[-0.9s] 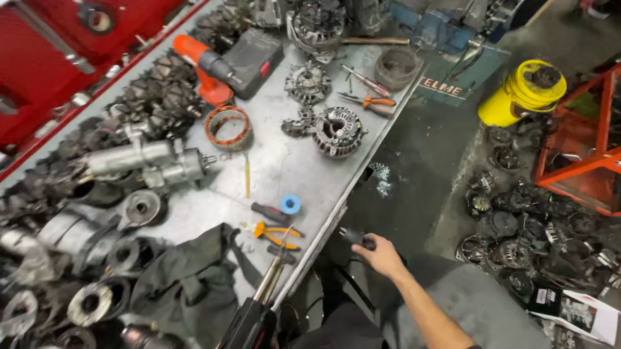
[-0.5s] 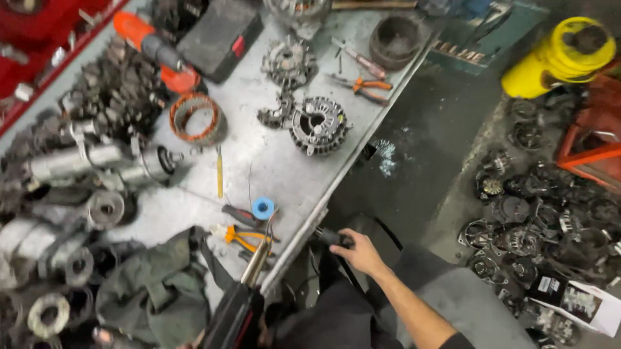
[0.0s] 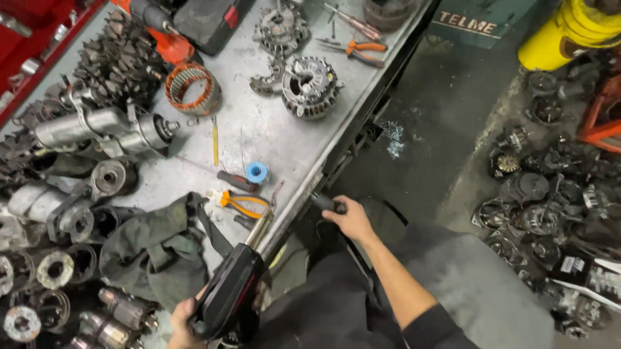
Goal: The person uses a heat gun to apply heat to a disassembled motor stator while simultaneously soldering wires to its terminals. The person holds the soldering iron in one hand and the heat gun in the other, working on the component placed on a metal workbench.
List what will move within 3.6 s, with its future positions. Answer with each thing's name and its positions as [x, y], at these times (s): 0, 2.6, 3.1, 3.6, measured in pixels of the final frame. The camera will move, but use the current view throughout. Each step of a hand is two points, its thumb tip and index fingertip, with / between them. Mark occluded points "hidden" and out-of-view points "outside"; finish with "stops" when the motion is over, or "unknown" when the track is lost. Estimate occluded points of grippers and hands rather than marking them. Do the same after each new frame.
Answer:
black soldering gun: [229, 289] hidden [393, 117] [413, 138]

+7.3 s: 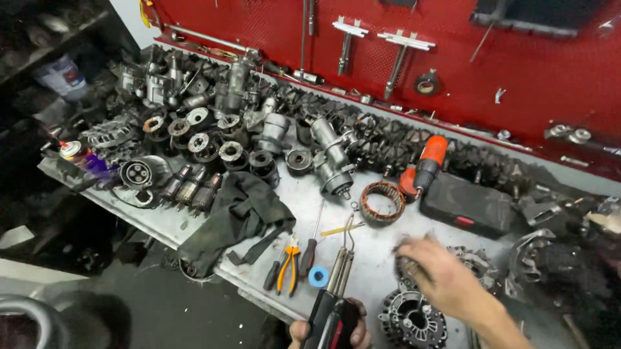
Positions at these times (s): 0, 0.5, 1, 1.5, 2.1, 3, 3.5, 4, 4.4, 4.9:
black soldering gun: [330, 320] [295, 327] [317, 346] outside [336, 338] outside outside outside outside [322, 342]
small silver wrench: hidden hidden [363, 315] [372, 329] [412, 304] outside outside outside [451, 253] [441, 237]
left hand: [303, 327]/[361, 308] [270, 337]/[326, 334] unknown
right hand: [406, 264]/[402, 250] [335, 276]/[323, 257] [354, 308]/[336, 302] [358, 321]/[349, 316] [405, 303]/[401, 288] outside/[432, 339] outside outside [470, 269]/[458, 240] [435, 296]/[439, 273]

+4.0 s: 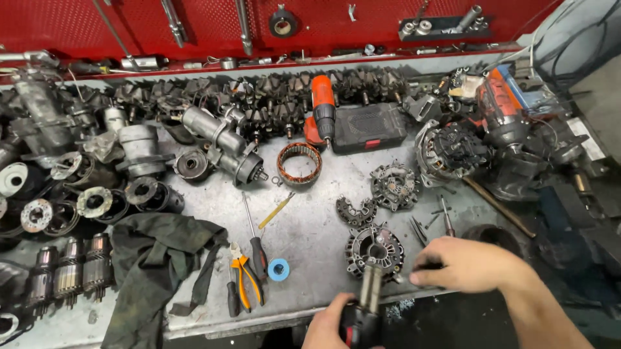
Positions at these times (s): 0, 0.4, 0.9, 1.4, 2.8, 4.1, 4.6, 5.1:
black soldering gun: [363, 325] [329, 316] [304, 307] outside outside outside outside outside
small silver wrench: [406, 277] [368, 168] [354, 155] [341, 142] stops
left hand: [377, 348]/[356, 299] [341, 331]/[329, 299] [321, 292]/[331, 287] outside/[363, 333] outside outside outside outside
right hand: [416, 282]/[415, 271] [391, 177]/[371, 157] [377, 219]/[371, 196] [373, 328]/[351, 324] outside outside outside outside

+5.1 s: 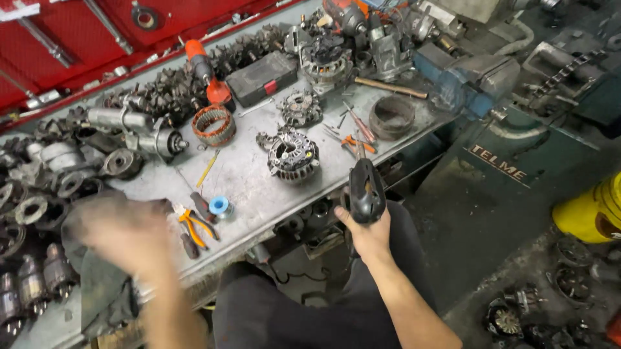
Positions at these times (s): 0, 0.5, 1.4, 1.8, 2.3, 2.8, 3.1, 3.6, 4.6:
black soldering gun: [366, 191] [351, 185] [352, 181] [368, 184] [378, 182] [387, 180] [330, 123] [317, 123] [326, 159]
blue solder wire spool: [219, 207] [220, 197] [226, 190] [236, 184] [251, 175] [249, 165] [249, 168] [253, 179] [229, 226]
left hand: [147, 230]/[116, 234] [224, 195]/[209, 189] [195, 184]/[208, 174] [220, 159]/[226, 167] [256, 165]/[250, 163] [240, 147]/[240, 160] [234, 153]/[234, 158] [253, 172]/[249, 172] [211, 202]/[217, 206]
right hand: [337, 210]/[355, 185] [327, 208]/[339, 182] [327, 199]/[336, 173] [349, 194]/[352, 184] unknown

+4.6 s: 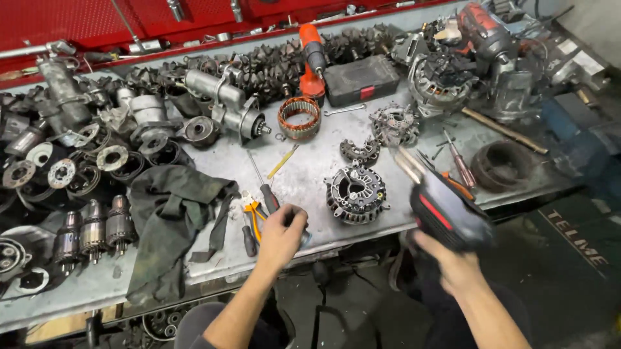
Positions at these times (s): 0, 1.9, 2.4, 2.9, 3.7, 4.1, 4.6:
black soldering gun: [448, 211] hidden hidden hidden [479, 292] [480, 293] [438, 213]
blue solder wire spool: [302, 236] [289, 220] [289, 220] [289, 220] [311, 226] [324, 230] [338, 248]

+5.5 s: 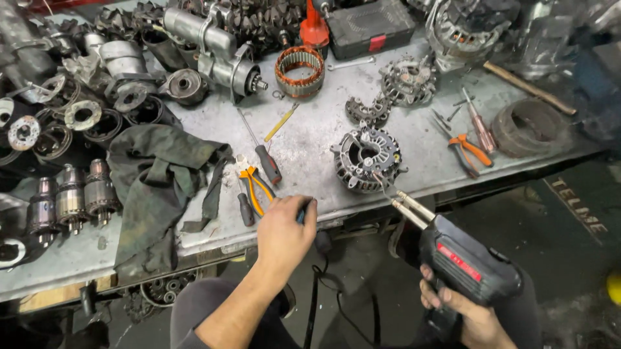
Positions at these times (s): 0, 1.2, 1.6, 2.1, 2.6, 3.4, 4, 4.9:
black soldering gun: [469, 262] [444, 265] [453, 267] [458, 266] [457, 267] [458, 268] [463, 267] [471, 262]
left hand: [313, 204]/[309, 202] [322, 210]/[320, 205] stops
right hand: [445, 292]/[433, 253] [414, 294]/[415, 254] [416, 295]/[418, 254] [425, 295]/[424, 255] [422, 297]/[419, 260] [424, 298]/[420, 262] [433, 297]/[425, 260] [443, 299]/[434, 253]

